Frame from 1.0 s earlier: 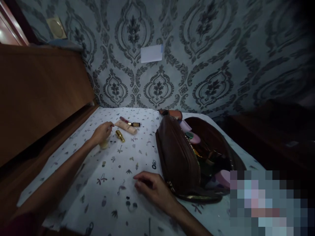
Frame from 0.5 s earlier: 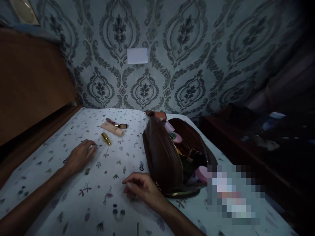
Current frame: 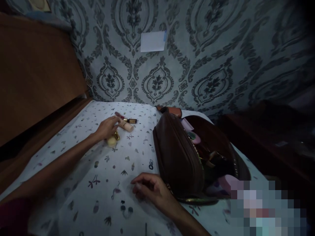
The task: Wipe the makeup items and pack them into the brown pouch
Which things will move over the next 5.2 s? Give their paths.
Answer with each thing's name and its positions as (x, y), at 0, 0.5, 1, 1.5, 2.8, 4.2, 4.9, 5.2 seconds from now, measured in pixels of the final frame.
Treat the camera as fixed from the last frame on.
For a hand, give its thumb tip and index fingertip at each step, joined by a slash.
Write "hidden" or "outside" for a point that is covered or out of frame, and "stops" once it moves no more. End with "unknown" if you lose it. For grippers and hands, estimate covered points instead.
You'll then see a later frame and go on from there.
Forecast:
gold lipstick tube: (117, 136) (117, 136) (117, 136) (117, 136) (117, 136) (116, 134) (140, 163) (148, 162)
pink lip gloss tube: (119, 115) (120, 117) (119, 142) (125, 171) (129, 171) (129, 167) hidden hidden
white wipe: hidden hidden hidden hidden hidden hidden (131, 166) (133, 156)
left hand: (117, 126)/(120, 123) (120, 117)/(121, 116) (124, 135)/(125, 140) (120, 158)/(118, 152) (118, 166)/(129, 159) (113, 132)/(117, 130) (143, 173)/(141, 164) (142, 152)/(134, 152)
right hand: (134, 183)/(131, 185) (134, 183)/(131, 186) (130, 177)/(131, 167) (129, 176)/(127, 166) (128, 176)/(129, 170) (139, 184)/(133, 177) (140, 181)/(140, 158) (141, 175)/(144, 162)

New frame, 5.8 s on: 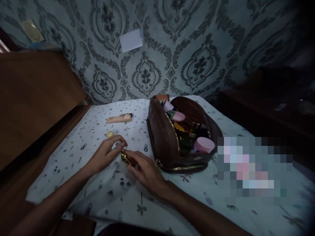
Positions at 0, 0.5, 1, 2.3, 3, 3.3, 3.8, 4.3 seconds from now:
gold lipstick tube: (127, 159) (127, 158) (126, 161) (125, 164) (125, 167) stops
white wipe: (117, 146) (119, 159) (121, 165) (105, 164) (109, 166) (112, 167) (111, 164) (111, 164)
left hand: (126, 142)/(126, 148) (127, 139)/(127, 145) (122, 152)/(126, 150) (111, 162)/(116, 156) (117, 167)/(119, 159) (117, 162)/(113, 169) (120, 165)/(119, 163) (121, 164)/(117, 169)
right hand: (129, 166)/(122, 152) (128, 170)/(124, 158) (128, 168)/(124, 162) (127, 169)/(127, 165) (126, 171)/(126, 165) (126, 171)/(126, 166) stops

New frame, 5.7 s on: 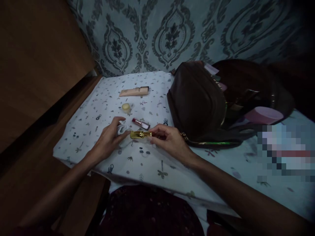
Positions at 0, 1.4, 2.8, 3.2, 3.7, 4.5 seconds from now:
gold lipstick tube: (142, 135) (146, 136) (144, 135) (145, 135) (146, 133) (143, 142)
white wipe: (122, 128) (137, 139) (133, 135) (129, 132) (131, 133) (137, 142)
left hand: (130, 130)/(127, 120) (133, 136)/(139, 133) (143, 139)/(145, 134) (143, 136)/(141, 138) (141, 134)/(142, 131) (142, 151)/(141, 148)
right hand: (147, 138)/(147, 135) (146, 133)/(151, 139) (148, 134)/(149, 135) (148, 135)/(148, 133) (148, 133)/(149, 133) (145, 144)/(143, 142)

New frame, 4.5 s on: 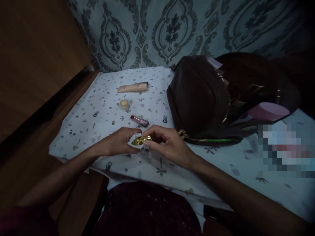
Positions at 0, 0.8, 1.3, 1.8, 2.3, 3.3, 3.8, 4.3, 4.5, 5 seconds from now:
gold lipstick tube: (141, 140) (158, 132) hidden (287, 64) (244, 82) hidden hidden hidden hidden hidden
white wipe: (135, 140) (145, 141) (222, 106) (223, 110) (223, 113) (224, 114) (221, 115) (229, 110) (227, 112) (170, 112)
left hand: (141, 148)/(140, 146) (135, 134)/(149, 131) (260, 111)/(250, 86) (191, 105)/(234, 93) (202, 108)/(241, 90) (200, 107)/(247, 86) (198, 107)/(243, 88) (202, 104)/(258, 81) (202, 105)/(255, 81) (163, 111)/(184, 92)
right hand: (143, 142)/(141, 139) (152, 130)/(161, 135) unknown

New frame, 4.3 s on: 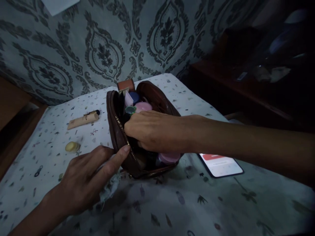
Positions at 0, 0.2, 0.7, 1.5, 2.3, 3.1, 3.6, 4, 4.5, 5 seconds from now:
pink lip gloss tube: (78, 175) (78, 175) (78, 175) (78, 175) (91, 161) (93, 155) stops
black and gold makeup bottle: (93, 113) (93, 113) (93, 113) (93, 113) (95, 114) (87, 128) (82, 144) (78, 159) (80, 157) (88, 150)
white wipe: (109, 188) (110, 188) (83, 178) (59, 154) hidden hidden (87, 163) (58, 174) (65, 169) (66, 165)
left hand: (106, 165)/(128, 146) (107, 165)/(128, 145) (85, 171)/(94, 149) (61, 155)/(65, 142) (91, 112)/(90, 108) (73, 119)/(84, 114) (87, 157)/(92, 150) (59, 146)/(77, 157) (63, 162)/(88, 152) (76, 168)/(81, 165)
right hand: (144, 137)/(137, 143) (143, 135)/(138, 141) (136, 116)/(146, 129) (92, 206)/(89, 195) (95, 166)/(87, 160) (87, 157)/(90, 147) (81, 170)/(87, 168) (72, 178)/(82, 178) (59, 181)/(79, 182) (70, 166)/(87, 154)

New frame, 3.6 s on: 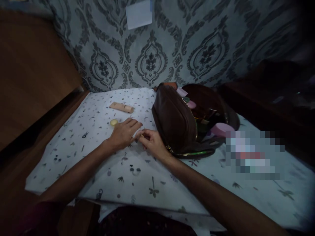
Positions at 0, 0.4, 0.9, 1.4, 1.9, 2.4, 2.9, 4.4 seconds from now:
black and gold makeup bottle: (133, 120) (129, 130) (134, 127) (141, 123) (136, 131) (141, 131) (139, 127) (137, 126)
white wipe: (137, 134) (120, 133) (127, 131) (128, 128) (117, 121) (126, 126) (120, 122) (123, 121)
left hand: (142, 128)/(140, 126) (131, 111)/(132, 126) (137, 121)/(142, 124) (140, 129)/(135, 132) (129, 112)/(123, 130) (135, 125)/(136, 122) (130, 116)/(127, 128) (134, 123)/(130, 123)
right hand: (136, 136)/(137, 138) (132, 137)/(134, 143) (134, 132)/(135, 143) (140, 126)/(141, 126) (133, 136)/(137, 130) (142, 123)/(140, 135) (139, 128)/(142, 126) (141, 125)/(142, 128)

